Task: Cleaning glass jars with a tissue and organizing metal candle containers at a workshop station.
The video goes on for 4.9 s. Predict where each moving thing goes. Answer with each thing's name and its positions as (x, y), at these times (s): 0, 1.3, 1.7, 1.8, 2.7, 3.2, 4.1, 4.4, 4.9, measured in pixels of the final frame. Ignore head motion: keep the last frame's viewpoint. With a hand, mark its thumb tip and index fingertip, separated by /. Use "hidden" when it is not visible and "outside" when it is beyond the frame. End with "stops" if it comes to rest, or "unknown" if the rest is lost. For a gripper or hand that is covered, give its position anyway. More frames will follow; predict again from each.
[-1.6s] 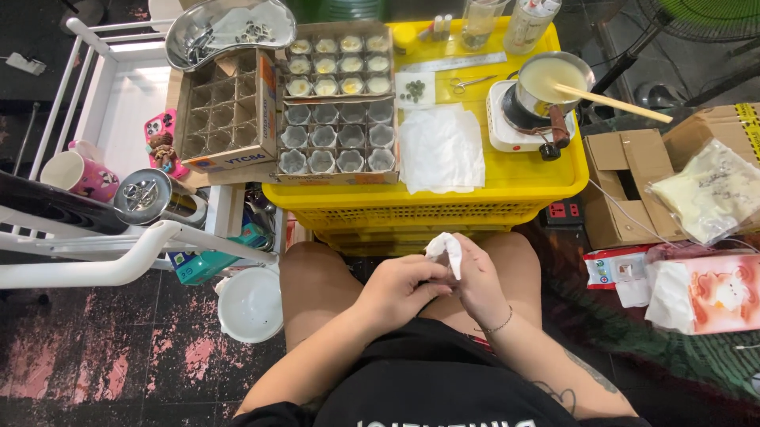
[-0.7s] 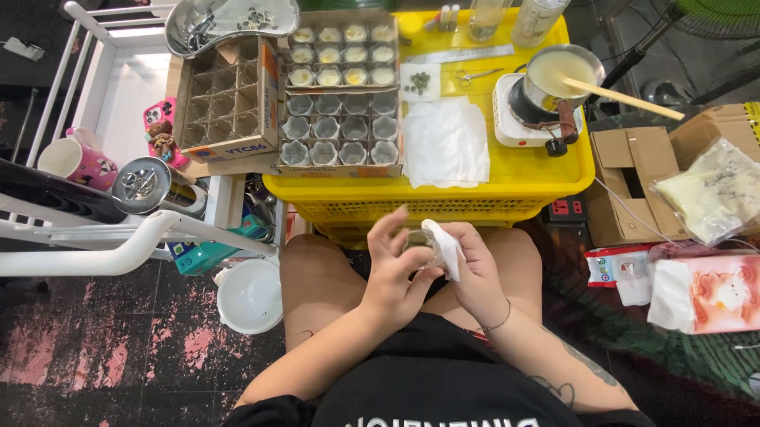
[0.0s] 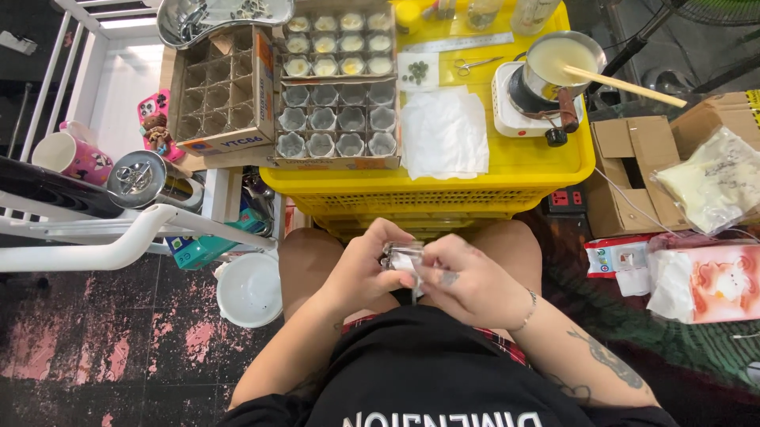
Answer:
crumpled white tissue: (410, 264) (426, 261) (429, 267) (441, 265) (425, 257) (413, 256) (431, 242) (437, 244) (425, 247)
small clear glass jar: (401, 256) (402, 251) (412, 250) (424, 247) (414, 261) (412, 251) (240, 101) (245, 88) (251, 89)
left hand: (414, 279)/(401, 237) (400, 249)/(413, 231) (430, 275)/(433, 248) (430, 270)/(445, 248) (435, 281)/(431, 232) (413, 269)/(416, 221) (261, 106)/(237, 106) (257, 99)/(249, 98) (254, 107)/(254, 108)
right hand: (426, 290)/(415, 272) (418, 272)/(426, 262) (440, 273)/(421, 258) (442, 261)/(428, 253) (431, 279)/(430, 267) (419, 275)/(413, 262) (433, 224)/(418, 224) (441, 226)/(426, 227) (426, 230)/(414, 233)

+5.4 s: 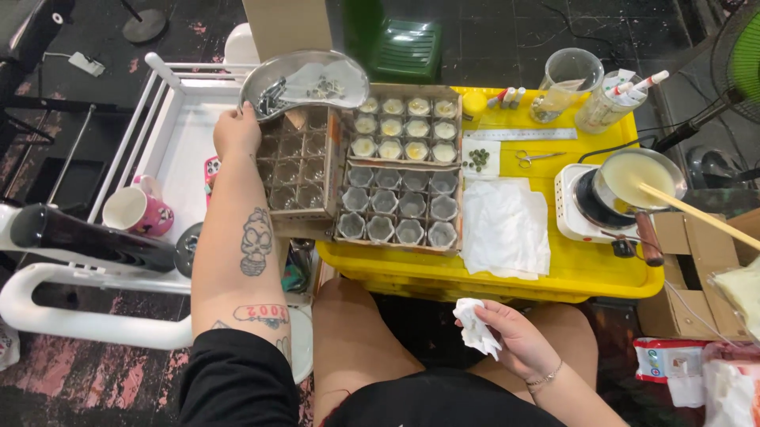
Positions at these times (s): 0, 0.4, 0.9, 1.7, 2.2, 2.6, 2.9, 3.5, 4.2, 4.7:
crumpled white tissue: (476, 327) (468, 322) (466, 322) (465, 325) (471, 329) (474, 328) (482, 331) (493, 333) (489, 327) (470, 321)
steel kidney-shaped tray: (305, 83) (310, 84) (306, 83) (304, 83) (303, 84) (350, 57) (423, 81) (420, 102) stops
left hand: (246, 103)/(239, 117) (248, 109)/(246, 115) (244, 109)/(241, 115) (240, 102)/(244, 113) (241, 107)/(248, 117) (275, 79)/(285, 92) (348, 84)/(354, 93) (352, 119)/(360, 121) (294, 107)/(293, 103) (330, 131)/(330, 130)
right hand: (481, 308)/(464, 308) (473, 304)/(456, 305) (471, 303)/(454, 306) (468, 308)/(453, 309) (474, 310)/(457, 312) (477, 310)/(462, 313) (485, 313)/(469, 315) (495, 314)/(479, 315) (492, 308)/(474, 310) (473, 302)/(457, 306)

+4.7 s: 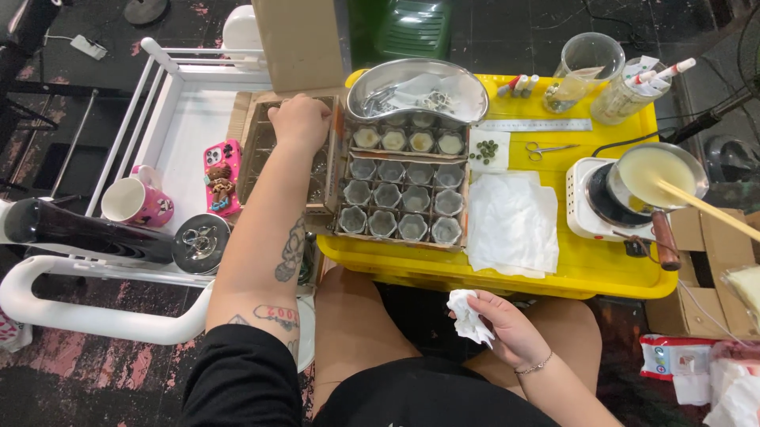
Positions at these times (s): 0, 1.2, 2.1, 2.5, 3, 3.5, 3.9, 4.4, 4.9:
crumpled white tissue: (469, 317) (490, 297) (498, 297) (504, 302) (513, 307) (504, 307) (496, 312) (487, 310) (482, 308)
small clear glass jar: hidden (342, 121) (496, 300) (499, 306) (508, 307) (500, 306) (490, 310) (481, 309) (475, 308)
steel kidney-shaped tray: (417, 91) (417, 91) (417, 91) (417, 91) (427, 98) (427, 101) (404, 76) (304, 45) (319, 57)
left hand: (325, 119)/(326, 118) (321, 106)/(323, 108) (489, 297)/(501, 271) (475, 262)/(484, 243) (387, 72)/(387, 56) (380, 79)/(382, 78) (352, 41)/(358, 34) (238, 28)/(242, 23) (263, 30)/(265, 23)
right hand: (473, 298)/(456, 301) (496, 278)/(473, 280) (515, 298)/(501, 301) (489, 328)/(500, 314) (512, 317)/(506, 314) (502, 313)/(496, 310) (492, 317)/(482, 292) (482, 313)/(471, 293) (479, 313)/(468, 291)

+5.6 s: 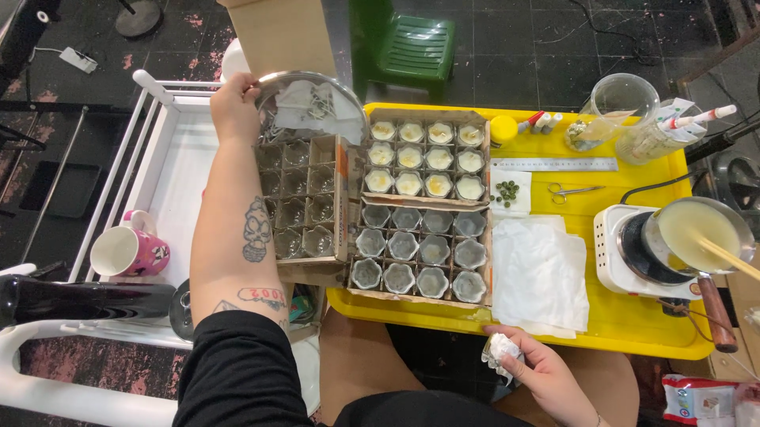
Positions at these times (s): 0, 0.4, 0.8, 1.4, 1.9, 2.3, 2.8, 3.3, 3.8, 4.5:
crumpled white tissue: (503, 352) (502, 351) (479, 324) (327, 230) (333, 236) (334, 236) (354, 244) (445, 277) (471, 393) outside
small clear glass jar: (498, 353) (496, 352) (474, 327) (325, 233) (331, 237) (333, 238) (351, 245) (436, 281) (462, 382) outside
steel kidney-shaped tray: (309, 107) (315, 109) (301, 106) (301, 106) (301, 106) (298, 110) (303, 111) (304, 124) stops
brown cardboard box with dividers: (299, 202) (299, 202) (289, 197) (278, 203) (287, 204) (288, 203) (295, 207) stops
left hand: (252, 90)/(253, 80) (266, 93)/(264, 81) (232, 127)/(233, 158) (253, 145)/(255, 145) (263, 145)/(264, 144) (244, 131)/(237, 144) (241, 123)/(235, 124) (414, 265)/(418, 257) (456, 382)/(466, 347) (458, 425)/(487, 397)
right hand: (502, 357)/(487, 334) (499, 356)/(485, 331) (476, 330)/(459, 307) (324, 247)/(339, 239) (328, 252)/(337, 241) (330, 253)/(338, 248) (348, 260)/(349, 250) (435, 303)/(450, 277) (482, 426)/(476, 405) outside

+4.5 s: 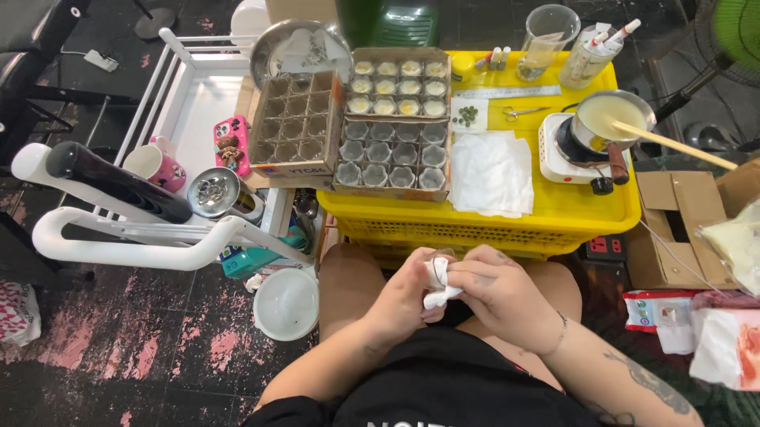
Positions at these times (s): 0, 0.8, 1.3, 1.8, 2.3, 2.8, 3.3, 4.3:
crumpled white tissue: (439, 285) (460, 283) (469, 287) (468, 290) (477, 287) (477, 291) (464, 276) (453, 275)
small clear glass jar: (438, 272) (447, 273) (458, 283) (459, 278) (462, 277) (464, 286) (453, 275) (447, 263)
left hand: (415, 269)/(443, 258) (448, 311)/(437, 237) (465, 294)/(460, 257) (463, 295)/(457, 243) (460, 292)/(467, 256) (449, 293)/(471, 264) (459, 292)/(458, 267) (435, 264)/(444, 231)
right hand: (455, 298)/(439, 278) (474, 289)/(459, 279) (475, 296)/(465, 283) (474, 298)/(469, 289) (483, 299)/(474, 291) (482, 302)/(475, 296) (468, 291)/(464, 283) (485, 307)/(455, 280)

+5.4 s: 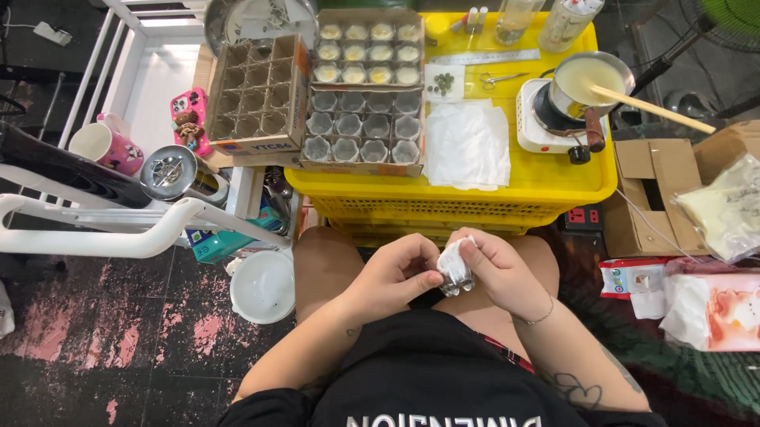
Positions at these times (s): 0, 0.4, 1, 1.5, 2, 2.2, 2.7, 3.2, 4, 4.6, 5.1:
crumpled white tissue: (455, 260) (461, 233) (438, 260) (449, 253) (434, 234) (448, 210) (438, 199) (441, 192) (457, 206) (485, 159) (472, 211)
small clear glass jar: (455, 276) (433, 239) (424, 239) (430, 237) (424, 233) (417, 222) (277, 68) (284, 65) (294, 61) stops
small clear glass jar: (260, 53) (260, 53) (260, 53) (260, 53) (260, 53) (260, 53) hidden hidden hidden (323, 44) (481, 224)
left hand: (440, 278)/(434, 269) (416, 239)/(424, 247) (403, 258)/(412, 256) (407, 246)/(420, 248) (413, 250)/(417, 249) (422, 244)/(421, 237) (282, 81)/(284, 75) (284, 87)/(298, 86) (272, 65)/(272, 59) (302, 51)/(307, 35) (467, 226)/(480, 212)
right hand: (464, 244)/(452, 263) (481, 250)/(479, 211) (428, 277)/(422, 271) (450, 262)/(453, 247) (444, 251)/(445, 229) (437, 246)/(434, 233) (446, 214)/(440, 203) (450, 205)/(443, 197) (467, 217)/(460, 209) (484, 188)/(477, 174) (500, 214)/(468, 212)

